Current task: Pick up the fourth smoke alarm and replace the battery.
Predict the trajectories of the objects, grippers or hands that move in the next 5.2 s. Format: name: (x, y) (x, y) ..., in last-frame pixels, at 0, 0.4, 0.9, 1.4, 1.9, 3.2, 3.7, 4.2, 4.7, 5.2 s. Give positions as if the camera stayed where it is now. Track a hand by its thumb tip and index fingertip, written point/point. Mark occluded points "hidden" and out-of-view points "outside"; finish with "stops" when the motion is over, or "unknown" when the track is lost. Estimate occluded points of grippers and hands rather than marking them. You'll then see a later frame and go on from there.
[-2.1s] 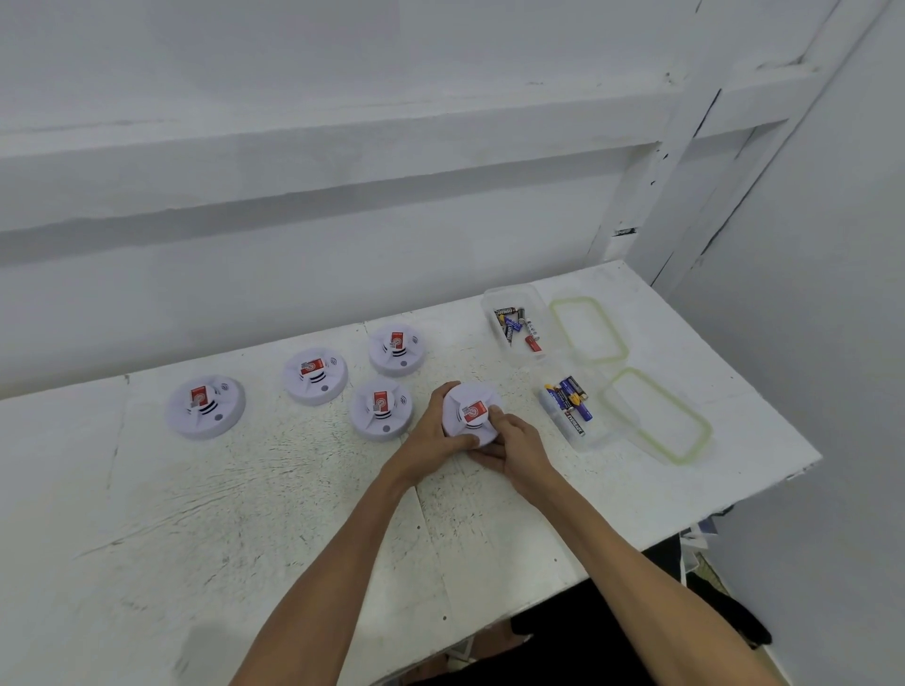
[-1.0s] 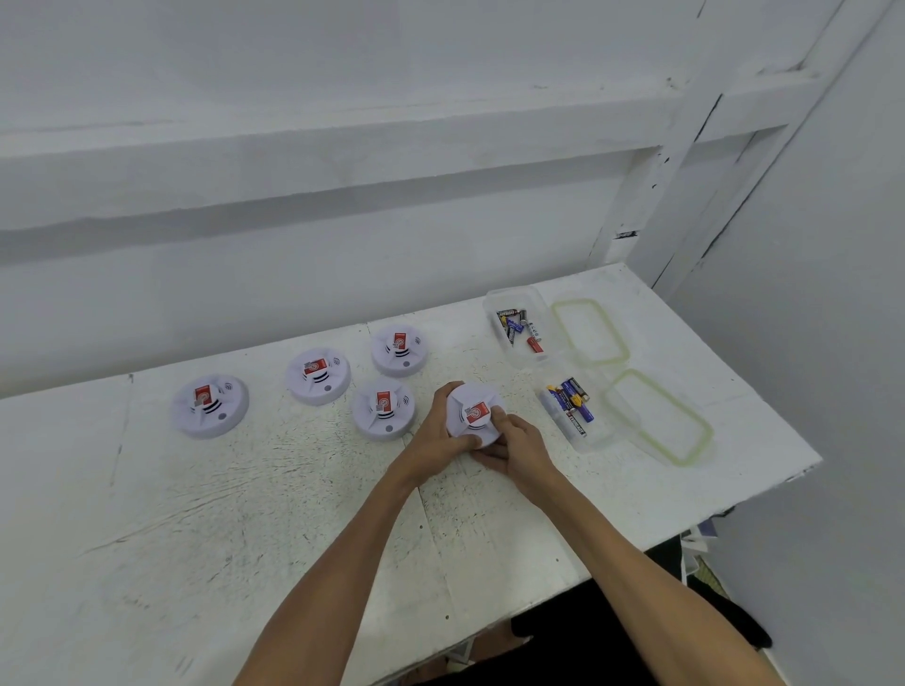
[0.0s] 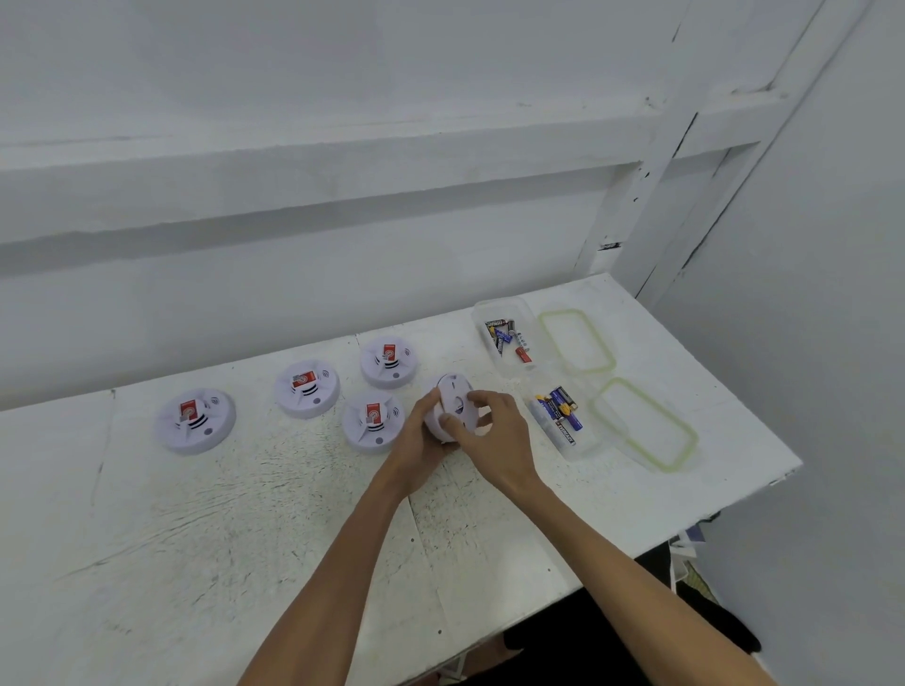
round white smoke alarm: (451, 407) (450, 412) (451, 423) (418, 402) (420, 401) (446, 396) (447, 399) (448, 404) (441, 394) (448, 392)
white mounting plate: (455, 402) (456, 407) (460, 414) (475, 418) (473, 422) hidden hidden hidden hidden hidden
blue and yellow battery: hidden hidden hidden (424, 407) (427, 407) (450, 407) (451, 410) (454, 413) (448, 401) (454, 397)
blue and yellow battery: hidden hidden hidden (428, 416) (430, 415) hidden hidden hidden (453, 409) (457, 406)
left hand: (438, 394)/(462, 392) (434, 396)/(465, 397) (425, 400)/(463, 402) (393, 392)/(417, 387) (394, 387)/(418, 386) (429, 384)/(455, 385) (425, 386)/(448, 385) (424, 390)/(452, 389) (409, 389)/(441, 382) (427, 380)/(435, 381)
right hand: (447, 417)/(467, 396) (443, 422)/(469, 395) (449, 435)/(469, 400) (463, 432)/(493, 403) (467, 426)/(479, 415) (437, 419)/(464, 407) (439, 422)/(469, 408) (463, 416)/(475, 403) (445, 420)/(475, 400) (469, 380)/(474, 397)

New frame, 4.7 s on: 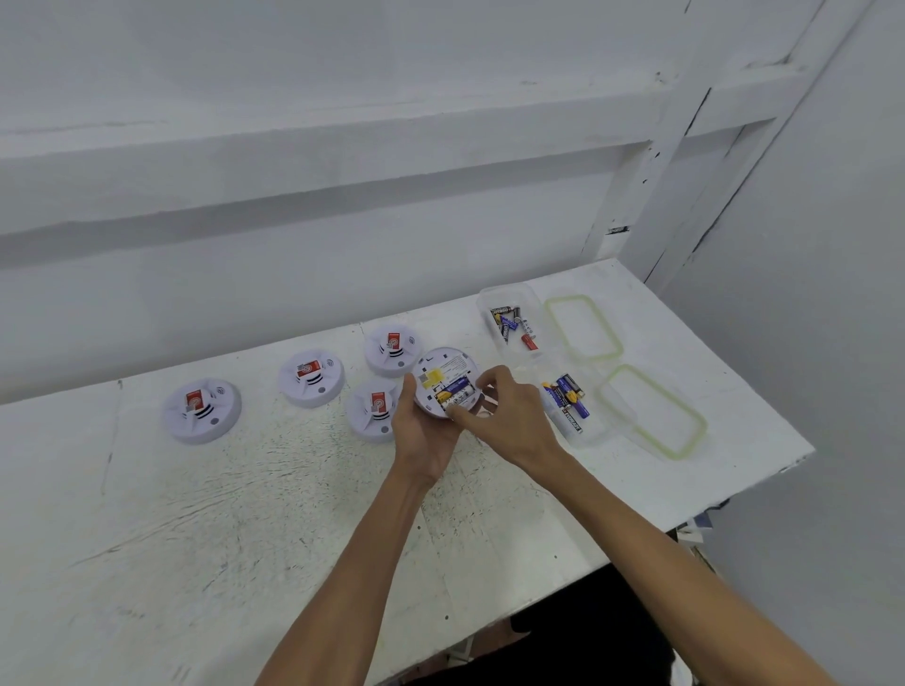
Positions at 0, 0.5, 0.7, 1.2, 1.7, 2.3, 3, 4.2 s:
round white smoke alarm: (445, 382) (453, 380) (455, 384) (455, 366) (448, 365) (441, 369) (471, 376) (470, 375)
blue and yellow battery: (452, 389) (459, 386) (462, 389) (467, 372) (524, 317) (527, 332) (566, 376) hidden
blue and yellow battery: (458, 397) (462, 394) (465, 398) (464, 380) (455, 369) (448, 374) (477, 380) (483, 383)
left hand: (414, 378)/(446, 370) (432, 368)/(440, 369) (430, 375)/(445, 372) (426, 367)/(457, 357) (420, 360)/(445, 350) (412, 362)/(438, 357) (441, 368)/(469, 366) (448, 368)/(483, 364)
right hand: (450, 409)/(480, 388) (474, 368)/(479, 385) (478, 373)/(481, 391) (472, 368)/(490, 364) (523, 324)/(529, 318) (525, 335)/(534, 342) (574, 366)/(567, 369) (478, 391)/(491, 378)

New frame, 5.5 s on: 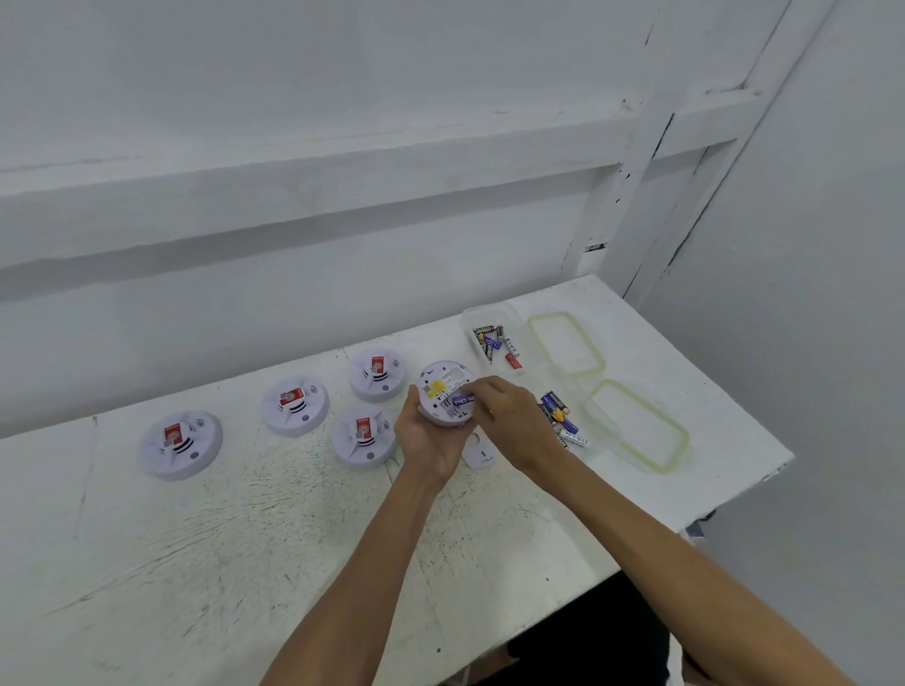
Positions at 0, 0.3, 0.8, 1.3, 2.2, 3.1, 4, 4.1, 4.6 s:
round white smoke alarm: (445, 393) (454, 402) (452, 398) (446, 375) (448, 360) (439, 373) (429, 373) stops
blue and yellow battery: (462, 400) (557, 404) hidden hidden hidden hidden hidden hidden hidden
black battery: hidden hidden hidden (493, 349) (470, 341) (450, 383) (442, 383) (439, 382) (439, 392)
black battery: hidden hidden hidden hidden hidden hidden (494, 322) (492, 324) (442, 378)
left hand: (419, 391)/(453, 384) (427, 398)/(457, 392) (424, 393)/(454, 389) (420, 367)/(447, 365) (422, 354)/(450, 349) (413, 364)/(439, 363) (402, 363)/(430, 360) (401, 362)/(428, 359) (407, 367)/(443, 361)
right hand: (479, 401)/(467, 389) (568, 410)/(564, 415) (566, 422)/(568, 422) (497, 364)/(488, 344) (486, 325)/(486, 330) (485, 343)/(480, 356) (482, 324)/(486, 318) (475, 328)/(478, 321) (436, 384)/(437, 372)

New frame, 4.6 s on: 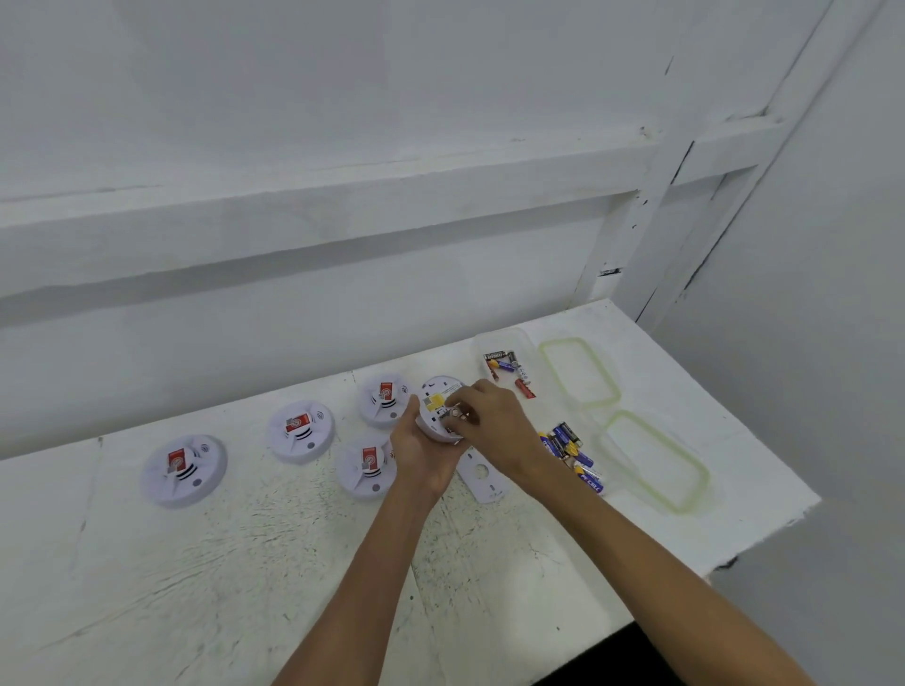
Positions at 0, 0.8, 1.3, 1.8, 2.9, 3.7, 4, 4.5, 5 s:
round white smoke alarm: (443, 407) (436, 428) (405, 419) (405, 425) (432, 427) (440, 414) (443, 418) (446, 426) (464, 420)
white mounting plate: (482, 474) (482, 474) (469, 462) (460, 423) (438, 422) (440, 409) (444, 412) (444, 419) hidden
black battery: (450, 424) (449, 443) (418, 433) (417, 440) hidden hidden hidden hidden hidden
black battery: (454, 412) (444, 437) (413, 426) (412, 432) hidden hidden hidden hidden hidden
left hand: (418, 399)/(456, 393) (409, 423)/(436, 414) (371, 420)/(398, 407) (376, 426)/(405, 407) (423, 417)/(439, 401) (423, 410)/(421, 394) (420, 412)/(417, 394) (417, 415)/(418, 404) (438, 446)/(442, 411)
right hand: (448, 418)/(449, 405) (450, 422)/(461, 411) (465, 477)/(483, 448) (440, 436)/(464, 415) (420, 438)/(443, 411) (466, 402)/(452, 413) (470, 405)/(457, 415) (467, 425)/(474, 399) (483, 418)/(481, 423)

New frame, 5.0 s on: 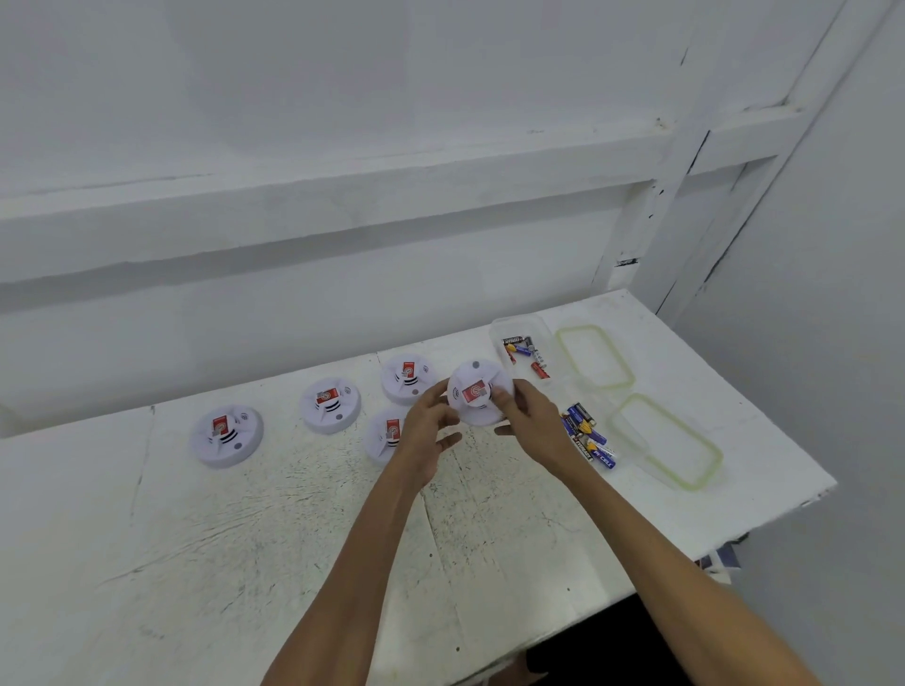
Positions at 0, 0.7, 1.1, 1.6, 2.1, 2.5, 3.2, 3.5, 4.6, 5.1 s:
left hand: (455, 415)/(459, 384) (503, 423)/(479, 387) (480, 413)/(456, 395) (486, 421)/(463, 385) (488, 419)/(465, 381) (487, 419)/(464, 382) (456, 401)/(456, 381) stops

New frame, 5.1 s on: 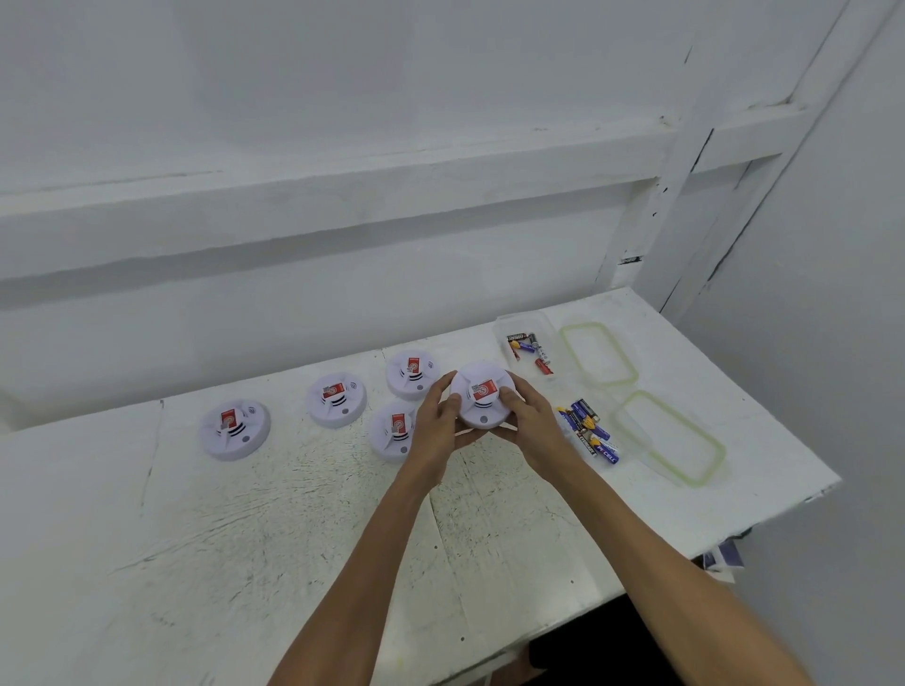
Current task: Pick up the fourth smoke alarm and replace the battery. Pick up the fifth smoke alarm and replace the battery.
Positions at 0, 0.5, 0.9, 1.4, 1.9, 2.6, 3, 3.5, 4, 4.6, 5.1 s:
round white smoke alarm: (484, 395) (367, 421) (292, 474) stops
round white smoke alarm: (394, 430) (394, 430) (394, 430) (394, 430) (394, 430) (396, 433) (417, 410) (457, 397) (460, 408) (457, 429) (422, 430)
white mounting plate: hidden hidden hidden hidden hidden hidden hidden (456, 391) (463, 404) (461, 423) (483, 407)
white mounting plate: hidden hidden hidden hidden hidden hidden hidden (456, 391) (463, 404) (461, 423) (483, 407)
left hand: (457, 394)/(457, 375) (336, 426)/(332, 406) (273, 500)/(292, 475) (312, 505)/(293, 467) (313, 505)/(283, 490) (398, 456)/(385, 433) (389, 397)/(396, 423) (425, 386)/(451, 383) (432, 391)/(465, 388) (432, 409)/(469, 408) (401, 413)/(433, 412)
right hand: (502, 390)/(494, 374) (382, 408)/(394, 402) (314, 478)/(311, 456) (324, 483)/(312, 468) (330, 467)/(324, 449) (424, 432)/(427, 412) (439, 401)/(436, 399) (478, 400)/(482, 430) (450, 421)/(481, 389) (451, 446)/(473, 412) (494, 416)/(500, 394)

